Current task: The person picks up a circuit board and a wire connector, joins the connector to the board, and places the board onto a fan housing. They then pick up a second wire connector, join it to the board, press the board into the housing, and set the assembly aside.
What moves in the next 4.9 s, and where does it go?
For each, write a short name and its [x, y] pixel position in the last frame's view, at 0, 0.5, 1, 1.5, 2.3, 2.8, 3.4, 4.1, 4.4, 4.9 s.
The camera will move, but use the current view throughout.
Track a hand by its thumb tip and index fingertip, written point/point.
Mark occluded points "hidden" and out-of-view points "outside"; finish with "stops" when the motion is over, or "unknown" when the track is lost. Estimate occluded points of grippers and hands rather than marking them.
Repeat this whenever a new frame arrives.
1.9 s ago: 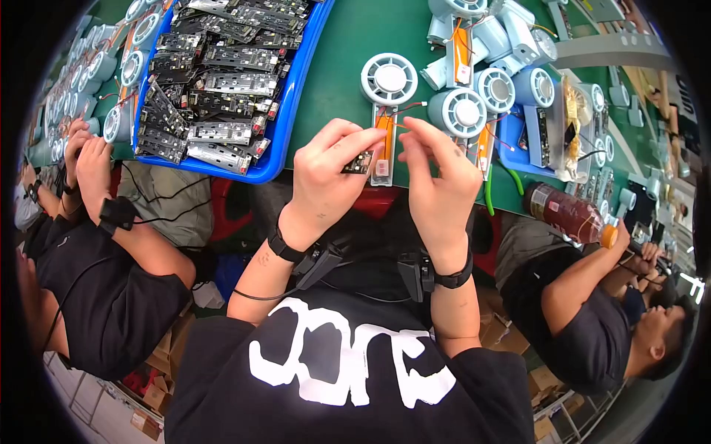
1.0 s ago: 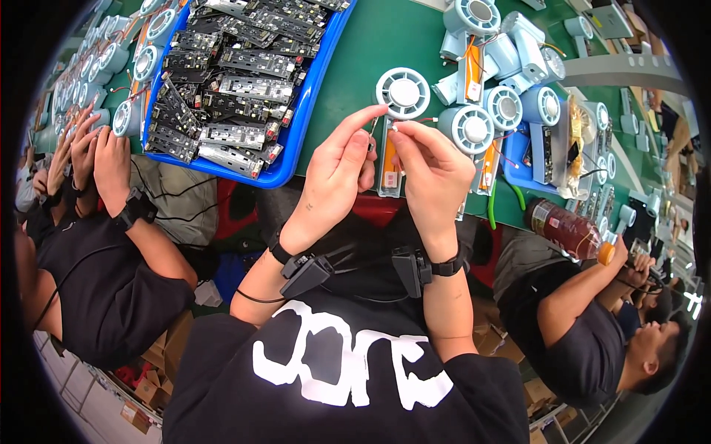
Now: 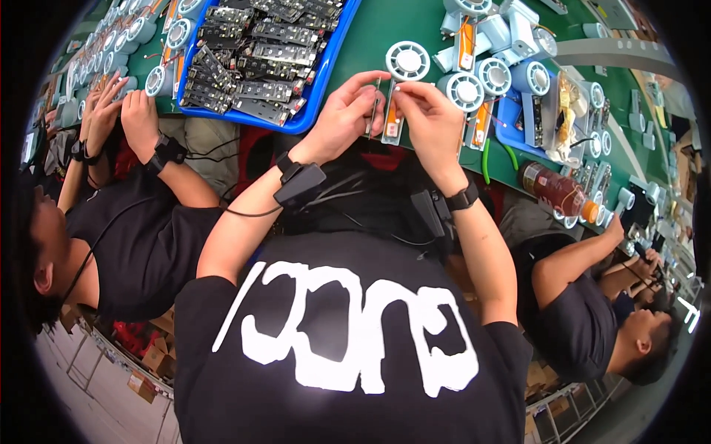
black circuit board: [374, 109] [369, 107] [368, 88] [374, 107] [376, 100] [371, 97] [372, 100] [369, 109] [370, 113] [395, 131]
left hand: [371, 89]/[388, 77] [368, 94]/[382, 80] [361, 81]/[354, 69] [372, 125]/[356, 117] [379, 112]/[386, 83] [374, 110]/[382, 81] [371, 116]/[383, 86] [364, 123]/[379, 93] [364, 123]/[380, 92] [385, 138]/[387, 93]
right hand: [398, 93]/[397, 84] [403, 93]/[400, 84] [409, 99]/[402, 95] [402, 89]/[397, 85] [395, 96]/[396, 88] [393, 96]/[395, 87] [390, 100]/[393, 91] [384, 101]/[392, 97] [386, 104]/[392, 99] [398, 144]/[411, 110]

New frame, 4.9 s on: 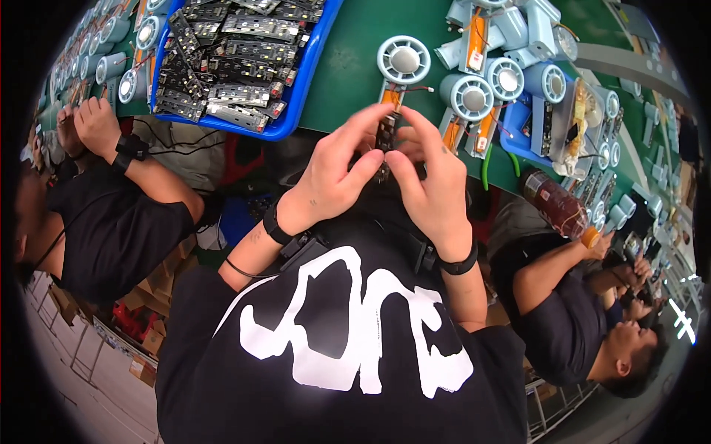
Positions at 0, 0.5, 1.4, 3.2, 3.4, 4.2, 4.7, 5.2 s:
black circuit board: [386, 138] [432, 129] [418, 132] [406, 127] [404, 126] [435, 99] [444, 98] [449, 107]
left hand: [375, 145]/[378, 95] [383, 124]/[403, 110] [401, 113]/[402, 104] [392, 118]/[391, 110] [390, 116]/[387, 111] [395, 122]/[394, 103] [413, 100]/[418, 88] [412, 106]/[419, 96]
right hand: [389, 152]/[405, 115] [430, 140]/[429, 100] [414, 136]/[419, 103] [400, 141]/[407, 109] [404, 140]/[403, 111] [429, 112]/[434, 82] [445, 98]/[442, 76] [450, 104]/[449, 80]

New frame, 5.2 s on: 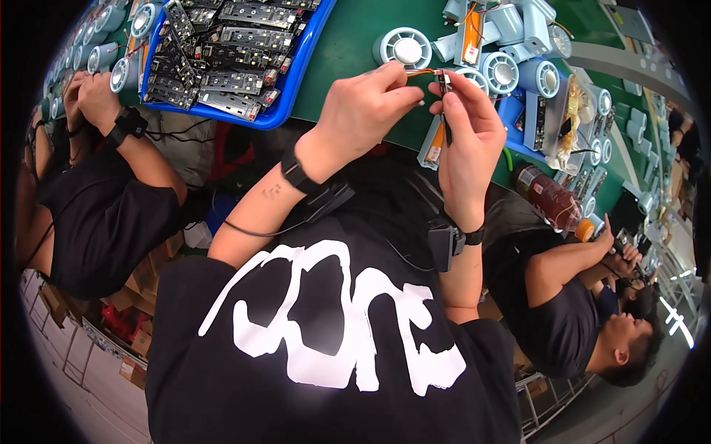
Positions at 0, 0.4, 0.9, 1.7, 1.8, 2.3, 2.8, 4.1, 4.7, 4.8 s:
black circuit board: [446, 98] [428, 110] [417, 110] [421, 109] [419, 108] [414, 106] [416, 110] [406, 94] stops
left hand: [407, 97]/[415, 87] [397, 105]/[404, 95] [402, 101]/[403, 93] [405, 100]/[404, 92] [405, 99]/[403, 91] [399, 99]/[402, 89] [397, 101]/[409, 93] [390, 81]/[388, 74] stops
right hand: [446, 95]/[445, 71] [420, 121]/[433, 96] [413, 123]/[421, 101] [418, 120]/[423, 97] [417, 120]/[422, 97] [414, 120]/[418, 96] [418, 120]/[420, 98] [407, 103]/[412, 85] stops

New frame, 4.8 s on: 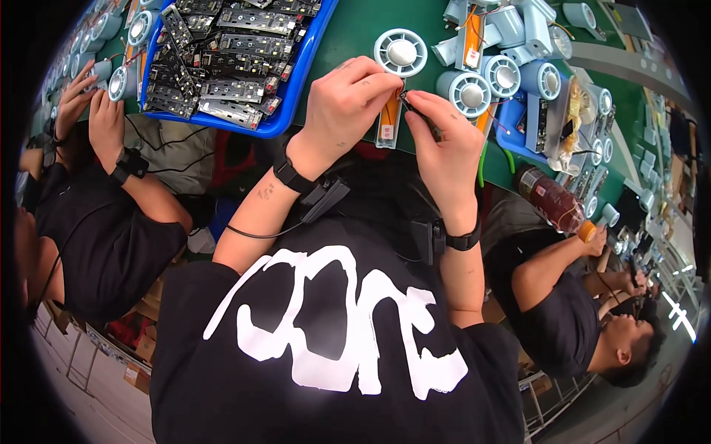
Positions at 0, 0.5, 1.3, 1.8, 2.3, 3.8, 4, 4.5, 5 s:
light blue fan housing with orange battery and wires: [397, 74] [397, 74] [396, 76] [403, 72] [445, 8] hidden hidden hidden hidden
light blue fan housing with orange battery and wires: [474, 19] [474, 19] [474, 19] [474, 19] [474, 19] [474, 19] [474, 19] [469, 13] [444, 37]
left hand: [390, 87]/[395, 80] [380, 95]/[395, 82] [389, 104]/[390, 87] [371, 107]/[378, 103] [367, 119]/[371, 119] [381, 115]/[384, 114] [389, 116]/[390, 114] [320, 60]/[326, 46] outside
right hand: [413, 112]/[412, 95] [411, 108]/[414, 91] [400, 101]/[412, 86] [395, 95]/[415, 76] [407, 40]/[447, 25] outside outside outside [430, 13]/outside

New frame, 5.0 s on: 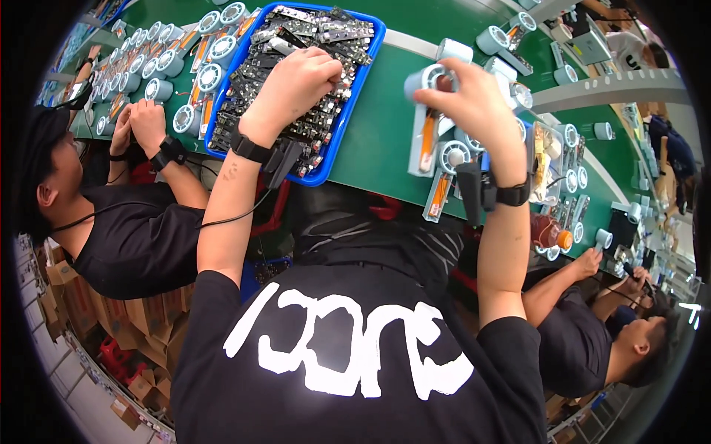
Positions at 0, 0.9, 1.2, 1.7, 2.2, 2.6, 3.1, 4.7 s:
light blue fan housing with orange battery and wires: [429, 109] [389, 147] stops
black circuit board: hidden [351, 180] [353, 182] [355, 185] [363, 178] [365, 171] [367, 169] [423, 180]
left hand: [330, 82]/[342, 68] [375, 174]/[372, 171] [365, 168]/[372, 162] [351, 159]/[372, 165] [361, 164]/[373, 162] [361, 164]/[372, 163] [363, 162]/[373, 160] [383, 180]/[386, 169]
right hand: [420, 94]/[439, 78] [386, 180]/[384, 165] [383, 170]/[384, 160] [382, 169]/[382, 160] [378, 167]/[379, 161] [377, 168]/[378, 161] [377, 168]/[379, 163] [406, 194]/[420, 156]

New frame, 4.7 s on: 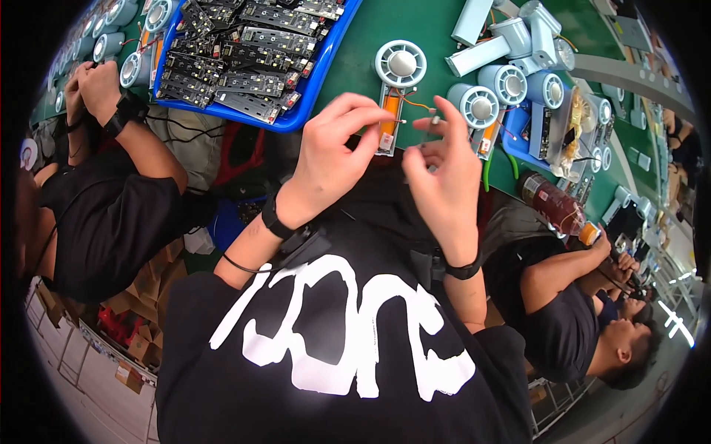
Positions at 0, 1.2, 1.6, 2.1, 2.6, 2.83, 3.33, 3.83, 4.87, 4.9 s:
black circuit board: [434, 131] hidden [417, 139] [404, 129] [408, 127] [410, 125] [415, 126] [410, 127] [429, 86] [429, 86]
left hand: [382, 126]/[388, 113] [378, 109]/[384, 99] [388, 123]/[389, 119] [390, 123]/[389, 117] [389, 121]/[387, 118] [393, 122]/[390, 119] [400, 122]/[393, 113] [394, 127]/[388, 119] [408, 99]/[409, 95] [405, 101]/[408, 95]

